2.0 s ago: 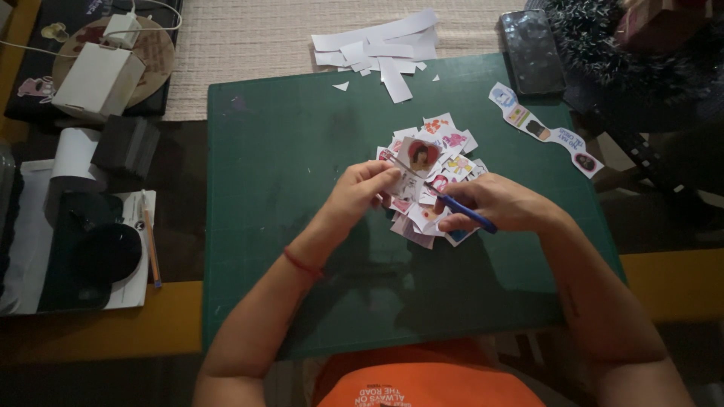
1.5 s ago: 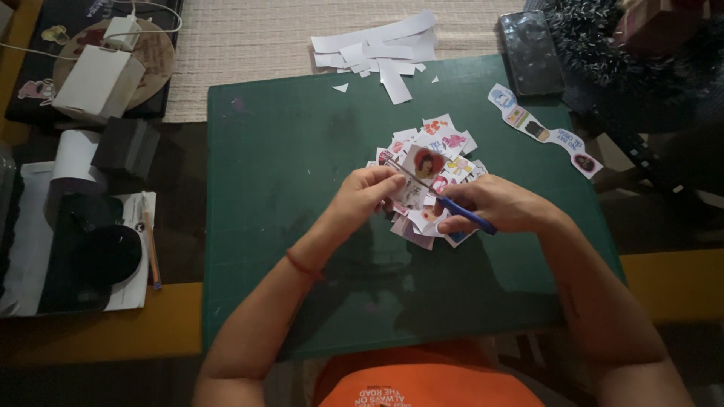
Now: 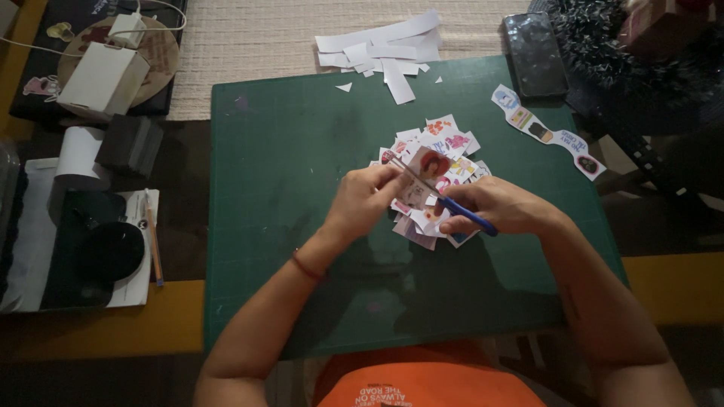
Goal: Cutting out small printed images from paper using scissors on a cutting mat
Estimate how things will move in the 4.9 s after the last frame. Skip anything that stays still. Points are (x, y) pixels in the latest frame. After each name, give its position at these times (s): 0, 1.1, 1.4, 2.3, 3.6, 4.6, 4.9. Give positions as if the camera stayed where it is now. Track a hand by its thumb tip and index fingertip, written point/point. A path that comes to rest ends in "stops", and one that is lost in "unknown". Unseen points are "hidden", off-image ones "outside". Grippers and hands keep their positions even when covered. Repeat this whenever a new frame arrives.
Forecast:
left hand: (407, 180)/(409, 183) (401, 175)/(404, 180) (397, 175)/(397, 177) (398, 178)/(400, 179) (405, 177)/(406, 183) (392, 172)/(397, 169) (397, 174)/(396, 173)

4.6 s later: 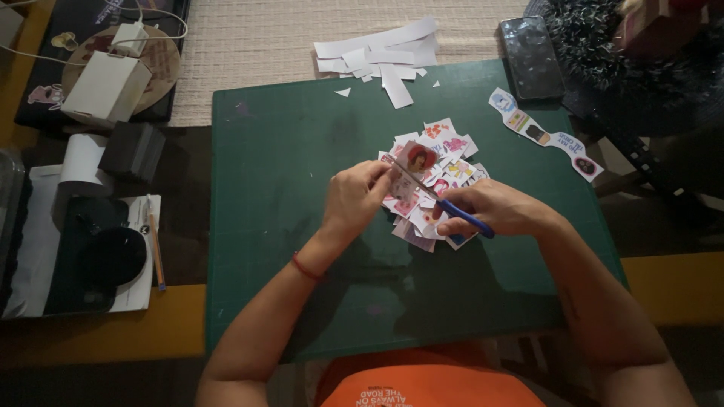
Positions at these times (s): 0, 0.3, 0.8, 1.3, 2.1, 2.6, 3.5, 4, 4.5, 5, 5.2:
blue-handled scissors: (440, 201) (440, 201) (441, 201) (440, 202) (440, 202) (440, 202) (439, 200) (444, 191) (587, 112) (546, 116) (563, 113)
left hand: (390, 176)/(395, 173) (395, 178)/(395, 177) (395, 173)/(393, 175) (394, 174)/(391, 175) (394, 175)/(393, 176) (404, 181)/(404, 185) (401, 179)/(406, 185) (399, 176)/(401, 185) (398, 174)/(397, 166) stops
right hand: (434, 233)/(439, 228) (435, 236)/(441, 228) (436, 233)/(441, 228) (434, 234)/(440, 228) (435, 235)/(440, 228) (431, 235)/(441, 229) (433, 236)/(440, 225) (438, 220)/(446, 220) (557, 113)/(578, 98) (542, 143)/(557, 113) (562, 148)/(577, 112)

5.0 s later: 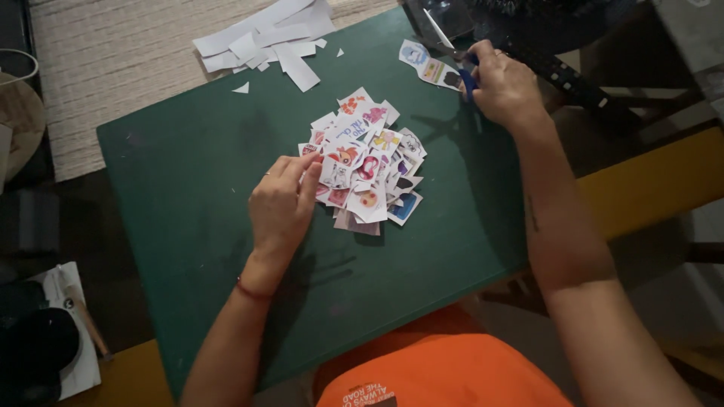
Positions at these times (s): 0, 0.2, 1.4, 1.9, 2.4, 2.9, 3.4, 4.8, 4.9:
blue-handled scissors: (459, 59) (474, 51) (393, 162) (400, 121) (368, 178) (366, 171) (365, 163) (383, 187) (386, 183)
paper strip of printed pictures: (448, 77) (456, 81) (411, 155) (292, 146) (306, 166) (322, 194) (321, 193) (330, 179) (328, 183)
left hand: (318, 166)/(317, 154) (319, 167)/(316, 155) (358, 191)/(331, 154) (294, 164)/(300, 166) (314, 171)/(317, 175) (335, 180)/(344, 192) (338, 181)/(342, 192) (326, 193)/(325, 188) (316, 192)/(318, 187)
right hand: (462, 89)/(469, 52) (482, 89)/(488, 47) (397, 168)/(391, 143) (378, 163)/(385, 135) (363, 215)/(367, 204) (361, 203)/(367, 196) (356, 190)/(373, 192) (387, 220)/(397, 204) (389, 214)/(399, 200)

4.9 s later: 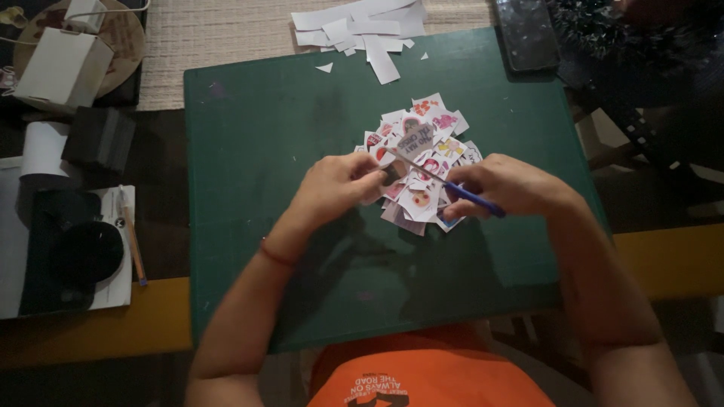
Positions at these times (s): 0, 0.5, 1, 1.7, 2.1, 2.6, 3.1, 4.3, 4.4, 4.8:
blue-handled scissors: (448, 185) (448, 169) (436, 185) (442, 180) (443, 176) (444, 168) (440, 182) (432, 185) (430, 185) (435, 182)
paper strip of printed pictures: (393, 172) (376, 151) (388, 155) (385, 165) (387, 162) (384, 155) (362, 127) (404, 158) (404, 158) hidden
left hand: (380, 177)/(380, 174) (365, 154)/(369, 159) (382, 154)/(387, 164) (384, 165)/(384, 166) (374, 166)/(376, 171) (373, 161)/(375, 166) (349, 133)/(357, 141) (389, 163)/(392, 172) stops
right hand: (444, 216)/(455, 206) (445, 204)/(451, 197) (435, 216)/(439, 200) (433, 207)/(442, 201) (438, 200)/(447, 199) (435, 197)/(444, 195) (434, 212)/(436, 201) (427, 218)/(430, 206) (424, 217)/(430, 206) (427, 211)/(439, 205)

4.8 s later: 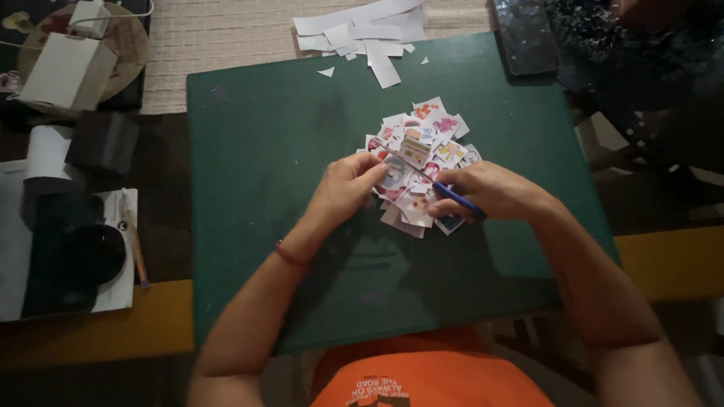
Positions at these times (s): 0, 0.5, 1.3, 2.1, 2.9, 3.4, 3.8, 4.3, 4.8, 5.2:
blue-handled scissors: (437, 184) (466, 141) (502, 91) (496, 99) (466, 117) (497, 96) (481, 104) (483, 105) (448, 121) (402, 171)
round blue picture cutout: (395, 173) (395, 179) (389, 187) (389, 187) (389, 187) (389, 187) (389, 187) (385, 174) (371, 174) (355, 160)
pile of printed cutouts: (421, 167) (421, 167) (421, 167) (423, 172) (416, 184) (427, 178) (425, 173) (422, 173) (413, 165) (413, 165)
short white paper scrap: (382, 66) (382, 66) (386, 59) (395, 45) stops
left hand: (386, 167)/(389, 172) (392, 173)/(387, 166) (380, 96)/(390, 83) (407, 221)/(397, 143) (405, 212)/(399, 157) (397, 210)/(386, 145) (391, 208)/(376, 140) (388, 189)/(383, 153) (381, 179)/(383, 168) (349, 150)/(363, 156)
right hand: (428, 213)/(440, 207) (448, 168)/(453, 161) (472, 99)/(487, 93) (473, 108)/(474, 87) (450, 126)/(441, 102) (476, 107)/(471, 87) (453, 119)/(462, 99) (450, 120)/(462, 95) (423, 146)/(426, 132) (385, 198)/(388, 185)

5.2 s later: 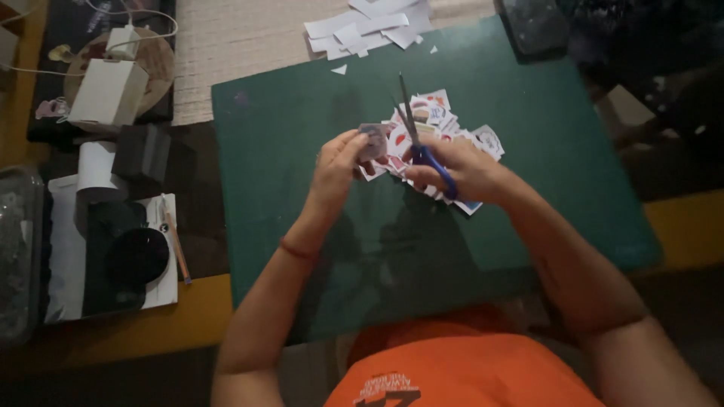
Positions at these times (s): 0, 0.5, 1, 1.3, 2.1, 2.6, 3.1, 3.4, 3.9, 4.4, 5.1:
blue-handled scissors: (417, 149) (400, 172) (406, 161) (405, 166) stops
left hand: (365, 135)/(379, 141) (364, 140)/(374, 152) (367, 144)/(373, 165) (366, 144)/(372, 166) (373, 143)/(374, 173) stops
right hand: (403, 176)/(405, 165) (392, 198)/(403, 201) (393, 189)/(404, 195) (396, 192)/(408, 195) (394, 193)/(404, 189) (391, 197)/(400, 192) (395, 199)/(404, 193) stops

